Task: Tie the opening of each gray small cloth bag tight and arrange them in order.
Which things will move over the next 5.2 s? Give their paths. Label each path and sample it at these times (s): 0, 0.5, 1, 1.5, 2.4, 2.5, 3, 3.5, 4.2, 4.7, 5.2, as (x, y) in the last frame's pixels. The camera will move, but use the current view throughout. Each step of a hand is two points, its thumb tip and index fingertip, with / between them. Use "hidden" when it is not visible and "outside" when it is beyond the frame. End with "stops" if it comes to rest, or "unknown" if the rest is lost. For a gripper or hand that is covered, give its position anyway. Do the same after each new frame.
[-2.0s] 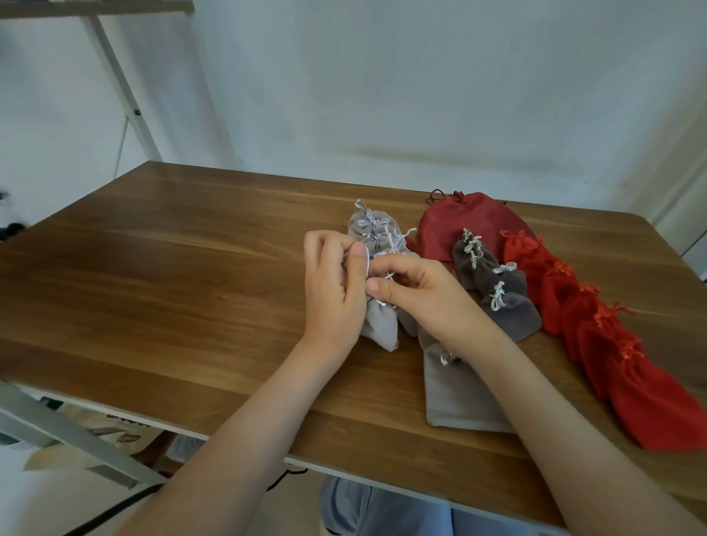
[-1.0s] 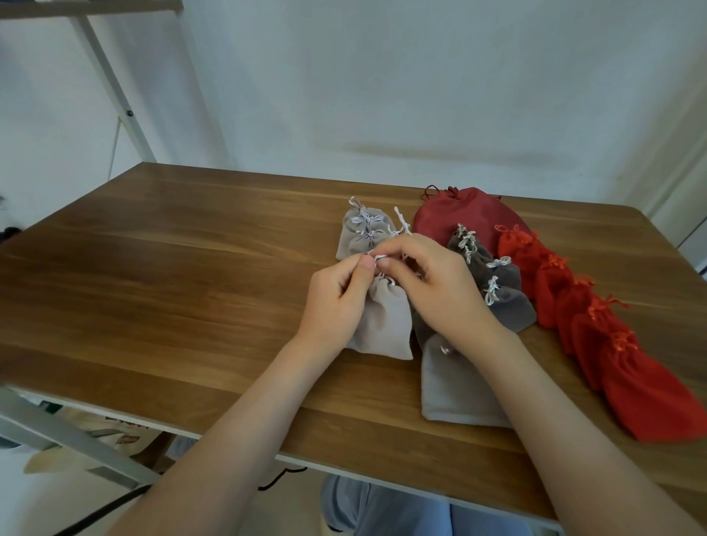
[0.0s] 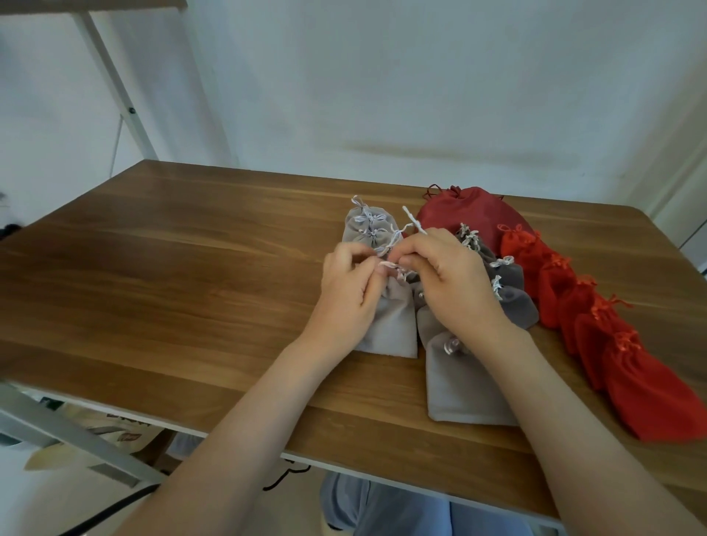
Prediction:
small light gray drawstring cloth bag: (389, 316) (380, 303) (384, 311) (381, 312) (388, 327) (388, 326) (389, 318) (386, 312) (387, 316) (389, 324) (388, 323)
left hand: (381, 261)/(389, 272) (355, 250)/(376, 255) (370, 256)/(376, 223) (369, 257)/(389, 249) (377, 266)/(379, 226) (379, 264)/(387, 229) (384, 256)/(387, 274) (373, 258)/(375, 274) (373, 259)/(382, 269) (375, 260)/(385, 274) (377, 253)/(380, 279)
right hand: (406, 253)/(391, 258) (405, 249)/(410, 261) (386, 258)/(373, 263) (380, 268)/(372, 259) (383, 273)/(372, 262) (385, 272)/(377, 263) (398, 258)/(384, 256) (376, 265)/(377, 262) (372, 268)/(372, 267) (381, 263)/(386, 240) (382, 262)/(384, 256)

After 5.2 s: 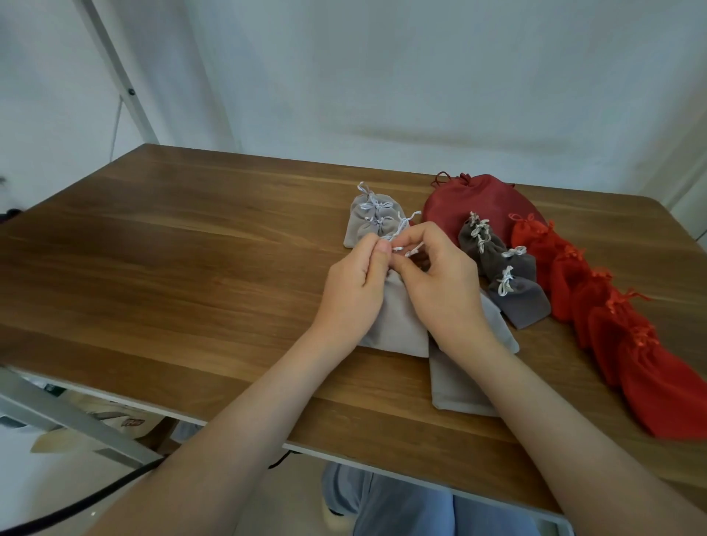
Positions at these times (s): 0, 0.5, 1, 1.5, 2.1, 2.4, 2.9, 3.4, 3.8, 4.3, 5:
small light gray drawstring cloth bag: (394, 314) (385, 308) (390, 311) (388, 311) (412, 301) (408, 310) (395, 309) (387, 312) (380, 305) (398, 299) (453, 306)
left hand: (384, 241)/(387, 268) (374, 238)/(388, 262) (385, 240)/(381, 267) (384, 241)/(378, 263) (401, 250)/(408, 250) (392, 266)/(396, 261) (386, 264)/(391, 256) (385, 260)/(378, 246) (387, 251)/(371, 251) (376, 243)/(363, 264) (409, 220)/(410, 254)
right hand: (389, 251)/(392, 244) (392, 255)/(384, 258) (397, 242)/(410, 231) (380, 267)/(375, 269) (401, 256)/(386, 260) (391, 265)/(389, 273) (391, 260)/(380, 270) (391, 257)/(386, 267) (395, 256)/(392, 271) (398, 245)/(391, 260) (433, 259)/(444, 243)

